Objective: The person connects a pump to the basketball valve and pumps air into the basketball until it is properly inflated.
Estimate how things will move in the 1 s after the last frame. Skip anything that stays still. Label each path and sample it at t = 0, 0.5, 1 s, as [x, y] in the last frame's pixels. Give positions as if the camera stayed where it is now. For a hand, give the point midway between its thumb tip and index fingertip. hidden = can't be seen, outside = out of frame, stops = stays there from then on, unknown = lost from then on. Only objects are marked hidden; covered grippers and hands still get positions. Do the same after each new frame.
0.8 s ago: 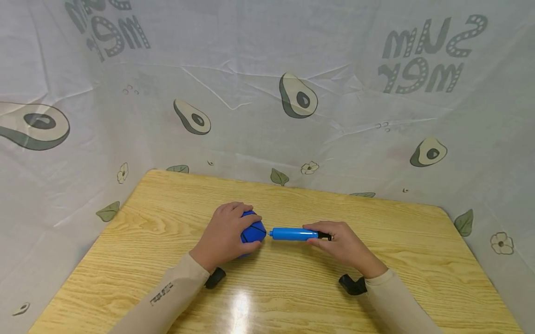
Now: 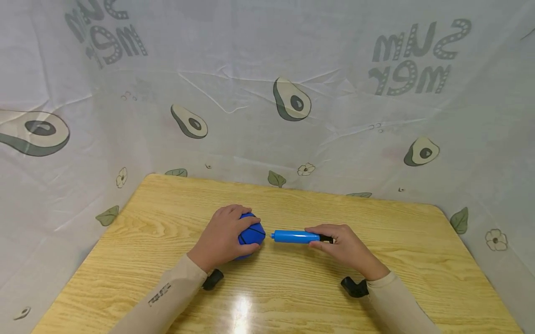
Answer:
blue hand pump with black handle: [302, 238] [314, 236] [348, 233]
left hand: [265, 233] [262, 231] [259, 217]
right hand: [311, 238] [327, 236] [359, 237]

